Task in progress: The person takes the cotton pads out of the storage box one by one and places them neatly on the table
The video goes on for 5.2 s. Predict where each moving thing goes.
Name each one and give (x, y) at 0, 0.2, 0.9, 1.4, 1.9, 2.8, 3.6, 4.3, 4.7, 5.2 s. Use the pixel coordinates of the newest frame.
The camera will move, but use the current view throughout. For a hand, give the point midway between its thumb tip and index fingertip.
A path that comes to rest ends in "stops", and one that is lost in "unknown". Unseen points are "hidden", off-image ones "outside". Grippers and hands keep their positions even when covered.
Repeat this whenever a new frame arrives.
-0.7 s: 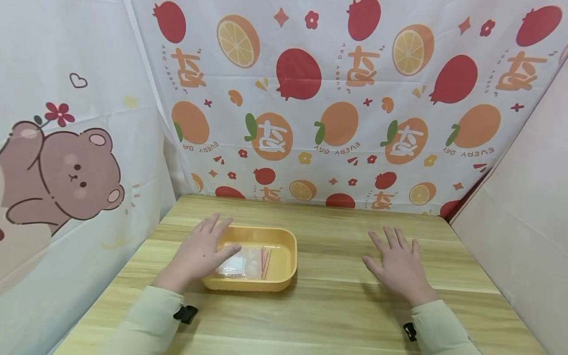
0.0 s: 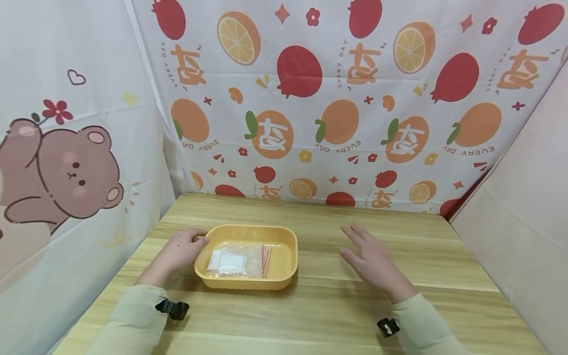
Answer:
clear zip bag with white cotton pad: (240, 261) (240, 261) (240, 261) (240, 261) (240, 261) (236, 260) (238, 256) (236, 257) (247, 248) (307, 237)
right hand: (326, 238) (314, 235) (269, 229) (254, 234) (247, 240) (239, 244) (239, 247) (235, 249) (252, 233) (291, 225)

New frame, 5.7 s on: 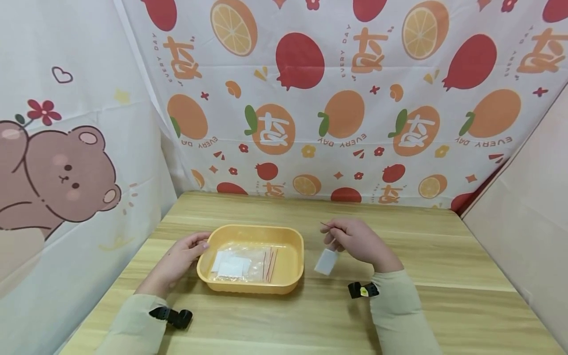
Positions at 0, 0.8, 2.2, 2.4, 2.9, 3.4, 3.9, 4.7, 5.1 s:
clear zip bag with white cotton pad: (328, 252) (325, 273) stops
right hand: (310, 234) (306, 252) (298, 241) (295, 239) (275, 240) (255, 241) (249, 244) (239, 251) (232, 258)

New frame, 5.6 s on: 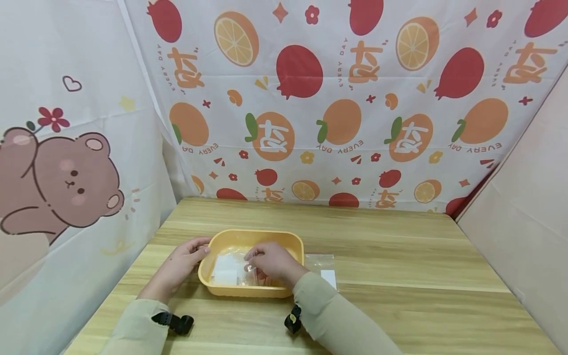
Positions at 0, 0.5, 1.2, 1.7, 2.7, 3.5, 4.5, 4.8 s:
clear zip bag with white cotton pad: (235, 270) (254, 263) (298, 250) (332, 262) (356, 273) stops
right hand: (231, 264) (241, 249) (280, 230) (308, 242) (334, 258) (325, 254) (326, 255) (323, 250)

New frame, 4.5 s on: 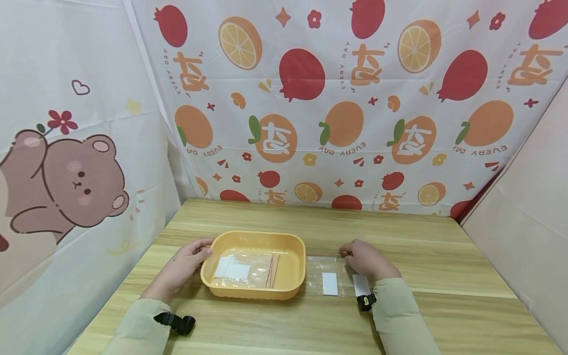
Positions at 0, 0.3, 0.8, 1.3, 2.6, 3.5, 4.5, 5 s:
clear zip bag with white cotton pad: (246, 270) (246, 270) (246, 270) (246, 270) (246, 270) (237, 273) (231, 272) (235, 269)
right hand: (328, 257) (324, 251) (299, 242) (272, 240) (250, 248) (245, 249) (231, 275) (231, 264)

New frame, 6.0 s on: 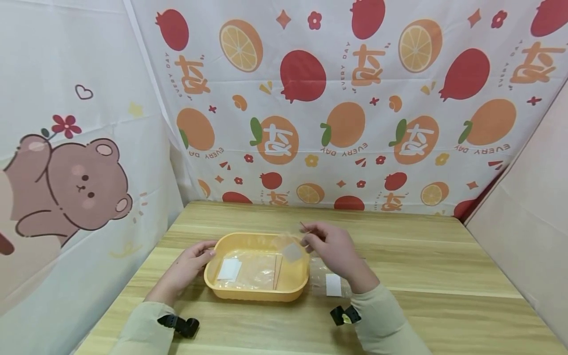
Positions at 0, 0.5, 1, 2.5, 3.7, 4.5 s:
clear zip bag with white cotton pad: (294, 247) (336, 255) (379, 278) (387, 277) (386, 279) (381, 281)
right hand: (287, 234) (316, 237) (353, 255) (366, 259) (358, 262) (311, 245)

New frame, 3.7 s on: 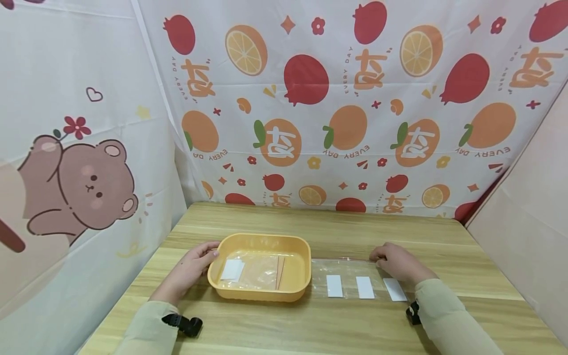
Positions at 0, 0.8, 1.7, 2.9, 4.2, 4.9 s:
clear zip bag with white cotton pad: (251, 271) (251, 271) (251, 271) (245, 270) (253, 261) (270, 247)
right hand: (360, 263) (314, 246) (256, 250) (245, 263) (247, 243) (264, 228)

